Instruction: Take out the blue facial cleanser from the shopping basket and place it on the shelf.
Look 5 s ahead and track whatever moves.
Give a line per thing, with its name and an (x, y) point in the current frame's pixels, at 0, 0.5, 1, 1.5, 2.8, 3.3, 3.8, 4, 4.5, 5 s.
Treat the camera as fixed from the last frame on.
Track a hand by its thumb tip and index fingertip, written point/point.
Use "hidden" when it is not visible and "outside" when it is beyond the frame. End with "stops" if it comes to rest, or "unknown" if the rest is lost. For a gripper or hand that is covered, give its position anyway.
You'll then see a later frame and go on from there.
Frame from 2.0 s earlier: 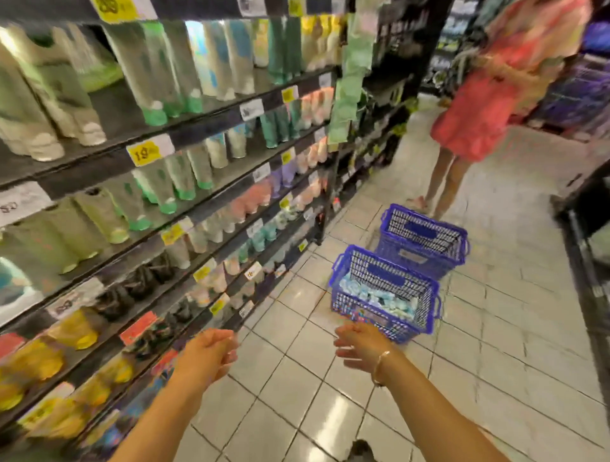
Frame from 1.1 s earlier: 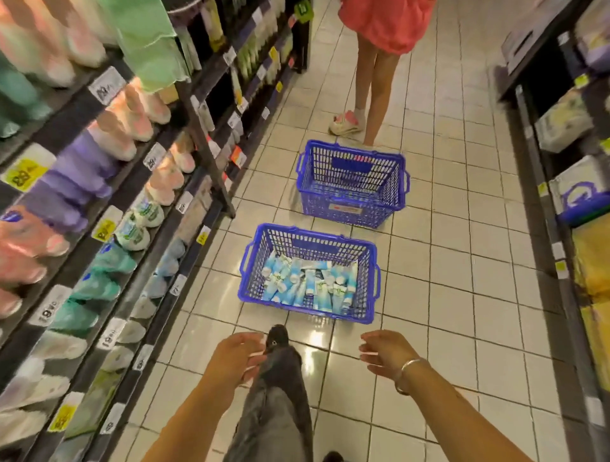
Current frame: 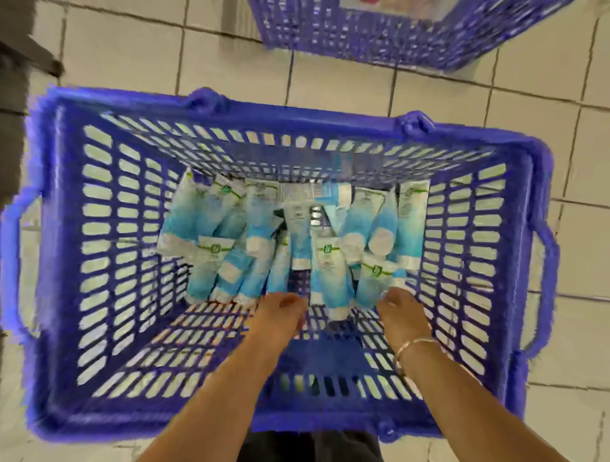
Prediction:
blue and white facial cleanser tube: (374, 283) (373, 280) (376, 278) (364, 275) hidden hidden hidden hidden hidden hidden
blue and white facial cleanser tube: (332, 276) (329, 268) (309, 275) (276, 278) hidden hidden hidden hidden hidden hidden
left hand: (302, 304)/(305, 310) (350, 287)/(321, 285) (323, 286)/(307, 280) (299, 290)/(286, 279) unknown
right hand: (380, 299)/(375, 303) (366, 291)/(368, 286) (348, 279)/(376, 284) (340, 275)/(351, 272) unknown

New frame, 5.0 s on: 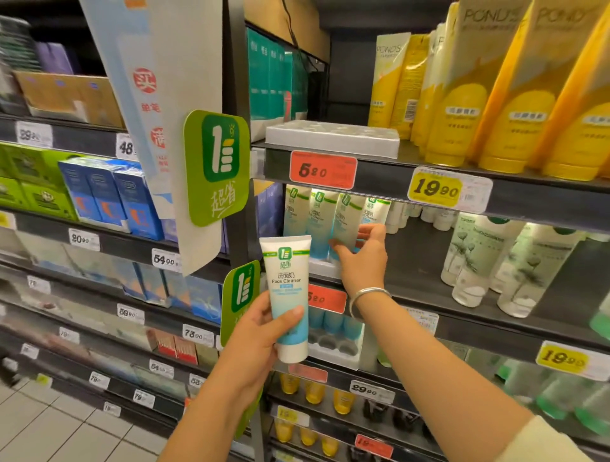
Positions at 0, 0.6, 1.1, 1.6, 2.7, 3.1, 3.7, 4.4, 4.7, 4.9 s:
blue and white facial cleanser tube: (288, 297) (341, 273) (394, 236) (373, 236) hidden hidden hidden hidden hidden hidden
left hand: (301, 316)/(300, 288) (351, 286)/(340, 272) (391, 252)/(384, 229) (368, 254)/(362, 234) outside outside outside outside outside outside
right hand: (331, 237)/(354, 230) (369, 247)/(372, 242) (391, 235)/(399, 220) (363, 234)/(383, 230) outside unknown

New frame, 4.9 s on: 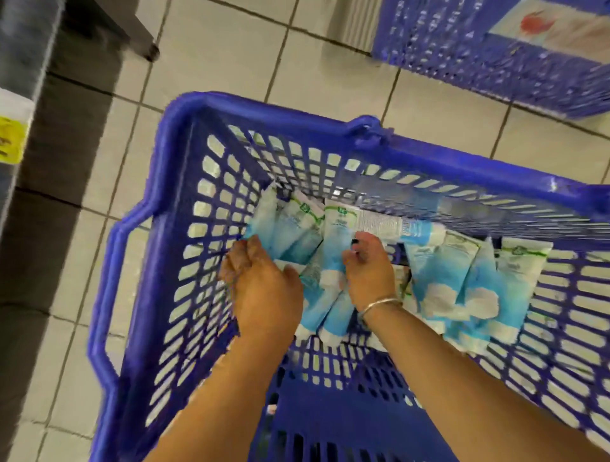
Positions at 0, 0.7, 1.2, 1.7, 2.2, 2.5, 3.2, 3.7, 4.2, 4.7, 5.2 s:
blue and white facial cleanser tube: (336, 243) (374, 265) (417, 296) hidden hidden hidden hidden hidden hidden hidden hidden
blue and white facial cleanser tube: (262, 221) (272, 223) (295, 261) hidden hidden hidden hidden hidden hidden hidden hidden
left hand: (281, 262)/(247, 232) (283, 238)/(255, 236) (322, 285)/(307, 276) unknown
right hand: (344, 249)/(351, 235) (358, 256)/(361, 252) (390, 282)/(395, 267) unknown

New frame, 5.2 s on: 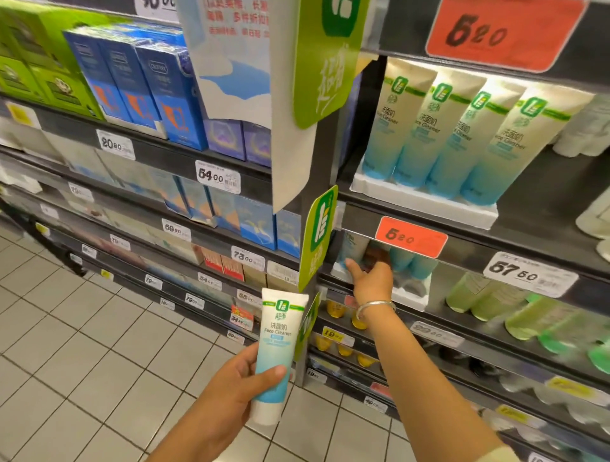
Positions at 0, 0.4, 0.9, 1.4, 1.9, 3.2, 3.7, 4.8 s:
blue and white facial cleanser tube: (277, 355) (365, 337) (403, 276) (381, 264) (378, 261) hidden hidden hidden
left hand: (286, 380)/(291, 348) (373, 358)/(360, 336) (389, 293)/(384, 272) (383, 277)/(379, 256) (369, 290)/(368, 271) outside outside outside
right hand: (348, 258)/(359, 260) (382, 303)/(374, 304) (389, 284)/(403, 273) (378, 260)/(383, 261) (371, 263)/(376, 273) unknown

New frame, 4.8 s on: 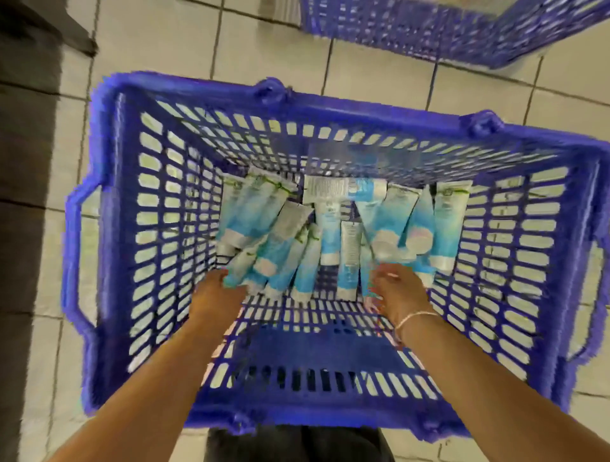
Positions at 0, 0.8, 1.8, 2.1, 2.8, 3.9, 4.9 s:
blue and white facial cleanser tube: (393, 221) (385, 234) hidden hidden hidden hidden hidden
left hand: (243, 288)/(228, 277) (251, 270)/(239, 263) unknown
right hand: (375, 274)/(372, 271) (382, 237)/(377, 249) unknown

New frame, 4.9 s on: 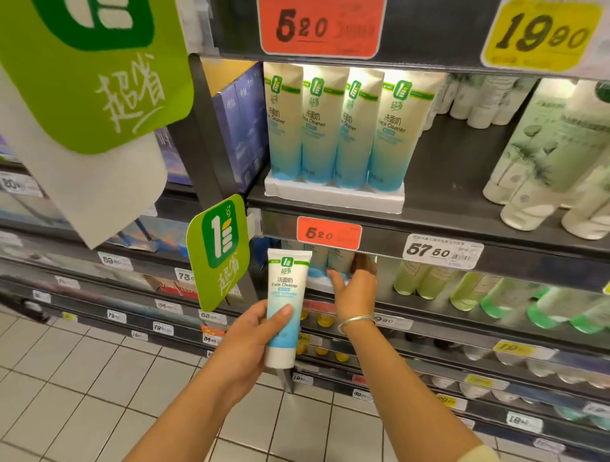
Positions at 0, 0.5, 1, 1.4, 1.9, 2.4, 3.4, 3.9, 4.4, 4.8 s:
blue and white facial cleanser tube: (285, 307) (338, 308) (385, 289) (369, 272) (362, 270) (362, 269) hidden hidden hidden hidden
left hand: (292, 312)/(294, 299) (345, 307)/(334, 298) (384, 293)/(373, 276) (363, 279)/(365, 263) (339, 289)/(339, 270) (333, 324)/(342, 320) outside outside outside outside
right hand: (329, 266)/(340, 276) (350, 309)/(344, 300) (373, 299)/(381, 279) (359, 274)/(364, 272) (355, 271)/(364, 276) (384, 320)/(386, 318) outside outside outside outside

